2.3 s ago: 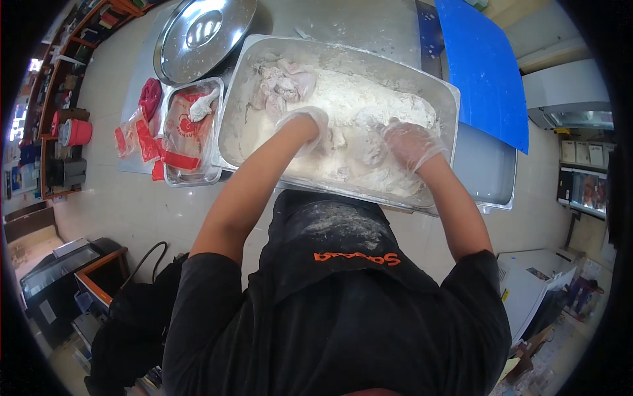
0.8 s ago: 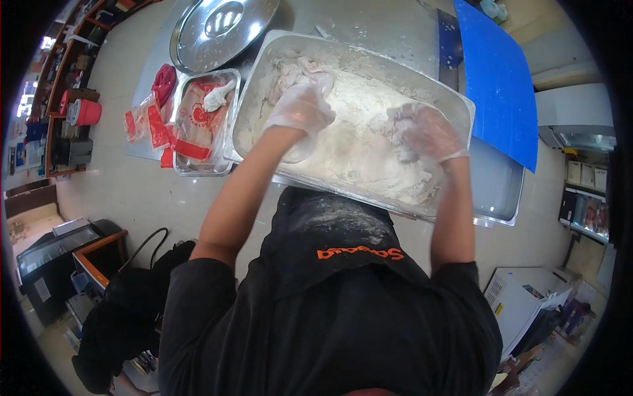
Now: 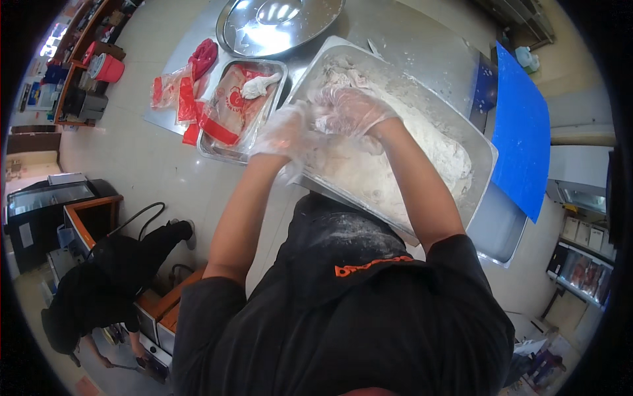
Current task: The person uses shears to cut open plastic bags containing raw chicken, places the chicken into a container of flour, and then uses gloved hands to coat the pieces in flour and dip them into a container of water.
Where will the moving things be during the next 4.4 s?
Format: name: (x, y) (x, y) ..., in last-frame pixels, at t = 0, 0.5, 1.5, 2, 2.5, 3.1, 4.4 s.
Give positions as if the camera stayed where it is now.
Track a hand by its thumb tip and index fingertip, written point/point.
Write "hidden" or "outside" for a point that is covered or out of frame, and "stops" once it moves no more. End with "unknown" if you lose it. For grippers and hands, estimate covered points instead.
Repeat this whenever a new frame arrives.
left hand: (328, 139)/(312, 118) (373, 187)/(369, 172) (368, 139)/(362, 128) (339, 149)/(330, 137) (256, 336)/(256, 332) (254, 343)/(260, 344) (354, 171)/(350, 149)
right hand: (332, 124)/(327, 115) (417, 168)/(415, 148) (420, 112)/(423, 97) (425, 100)/(435, 87) (178, 313)/(174, 304) (192, 351)/(193, 348) (414, 158)/(421, 134)

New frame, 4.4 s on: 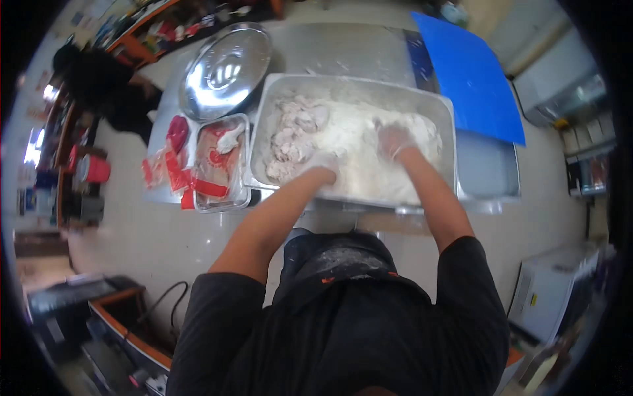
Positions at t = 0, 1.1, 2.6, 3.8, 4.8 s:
floured chicken pieces: hidden hidden (425, 176) (318, 107) hidden
left hand: (339, 181)/(329, 164) (362, 143)/(360, 137) (413, 129)/(414, 126) (286, 110)/(280, 100) (377, 124)/(367, 116)
right hand: (384, 145)/(382, 122) (433, 176)/(435, 175) (423, 184)/(421, 167) (338, 95)/(329, 80) (424, 137)/(425, 124)

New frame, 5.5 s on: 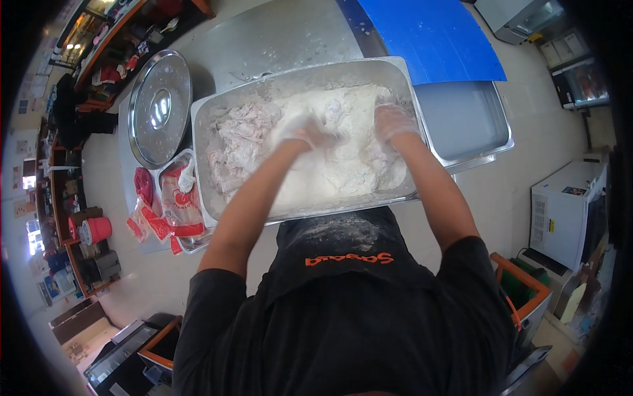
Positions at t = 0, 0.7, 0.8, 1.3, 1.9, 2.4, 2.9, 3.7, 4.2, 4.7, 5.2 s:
floured chicken pieces: (384, 114) (393, 123) (398, 117) (399, 128) (399, 125) (383, 136) (322, 124) hidden hidden hidden hidden
left hand: (338, 132)/(316, 123) (306, 136)/(306, 132) (312, 144)/(309, 144) (347, 150)/(334, 150) (377, 154)/(375, 150) (303, 117)/(307, 111) (300, 117)/(298, 109) (245, 170)/(239, 166) (349, 166)/(338, 149) (294, 157)/(288, 141) (327, 164)/(339, 151)
right hand: (383, 119)/(384, 120) (397, 130)/(390, 115) (401, 126)/(394, 110) (413, 132)/(401, 106) (413, 123)/(404, 111) (391, 136)/(381, 117) (317, 120)/(317, 104) (336, 107)/(334, 89) (364, 168)/(362, 151) (367, 175)/(368, 157) (371, 177)/(370, 152)

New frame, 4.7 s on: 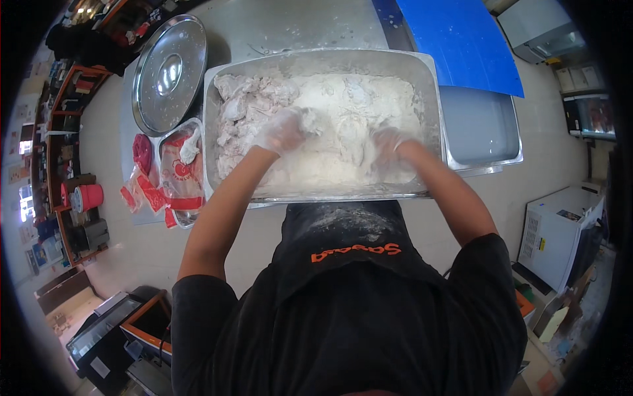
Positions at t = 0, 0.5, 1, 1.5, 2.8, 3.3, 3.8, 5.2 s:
left hand: (308, 138)/(303, 120) (343, 149)/(357, 138) (352, 158)/(353, 155) (331, 141)/(322, 127) (317, 112)/(308, 97) (354, 107)/(352, 106) (349, 110)/(348, 101) (451, 119)/(450, 113)
right hand: (379, 167)/(381, 149) (382, 170)/(384, 144) (395, 166)/(388, 148) (345, 96)/(347, 85) (391, 157)/(391, 139) (365, 124)/(368, 108) (357, 117)/(362, 111) (471, 132)/(468, 127)

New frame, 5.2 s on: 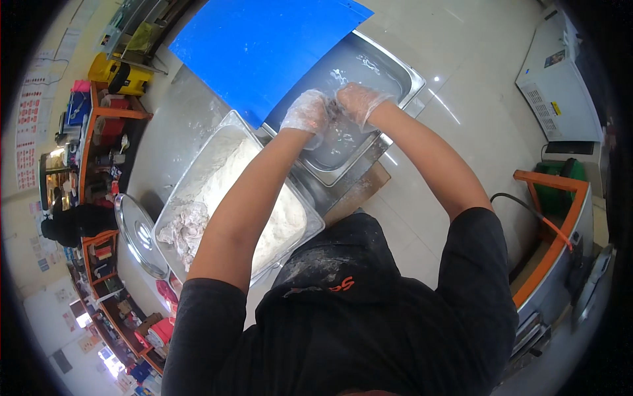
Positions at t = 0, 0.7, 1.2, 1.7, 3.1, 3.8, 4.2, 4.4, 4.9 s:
raw chicken pieces: (331, 112) (336, 95) (325, 92) (273, 168) hidden (271, 199) stops
raw chicken pieces: hidden hidden hidden hidden (206, 224) (212, 222) (211, 219) (230, 214) (251, 159)
raw chicken pieces: hidden hidden hidden hidden (208, 256) (209, 251) (178, 259) (197, 240) (199, 216)
left hand: (326, 113)/(324, 107) (321, 86)/(318, 76) (277, 99)/(274, 84) (215, 217)/(215, 194) (193, 254)/(193, 250) (201, 245)/(198, 239) (173, 255)/(171, 248) (181, 233)/(184, 228) (182, 189)/(179, 179)
right hand: (349, 108)/(345, 105) (353, 85)/(348, 79) (315, 85)/(311, 77) (244, 200)/(241, 191) (199, 230)/(199, 224) (207, 230)/(205, 224) (193, 237)/(200, 225) (210, 218)/(212, 210) (245, 171)/(243, 152)

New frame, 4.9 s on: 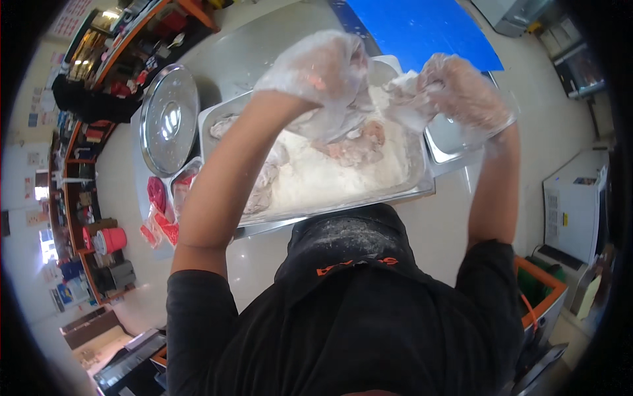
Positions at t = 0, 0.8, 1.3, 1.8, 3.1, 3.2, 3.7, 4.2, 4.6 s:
raw chicken pieces: (410, 99) (496, 101) (517, 113) (576, 120) (274, 128) (267, 164) (210, 191) stops
raw chicken pieces: (341, 111) (428, 108) (431, 112) (479, 100) (370, 146) (348, 167) (339, 182) stops
left hand: (356, 74)/(348, 65) (435, 106)/(434, 102) (431, 113)/(432, 110) (487, 80)/(479, 73) (372, 129)/(346, 101) (330, 128)/(302, 105) (244, 203)/(244, 196) (239, 206)/(238, 192) (243, 174)/(242, 173)
right hand: (428, 102)/(428, 89) (459, 116)/(458, 111) (466, 105)/(463, 102) (529, 89)/(523, 82) (380, 108)/(362, 97) (340, 118)/(324, 110) (260, 164)/(249, 158) (242, 155)/(242, 152) (271, 133)/(269, 128)

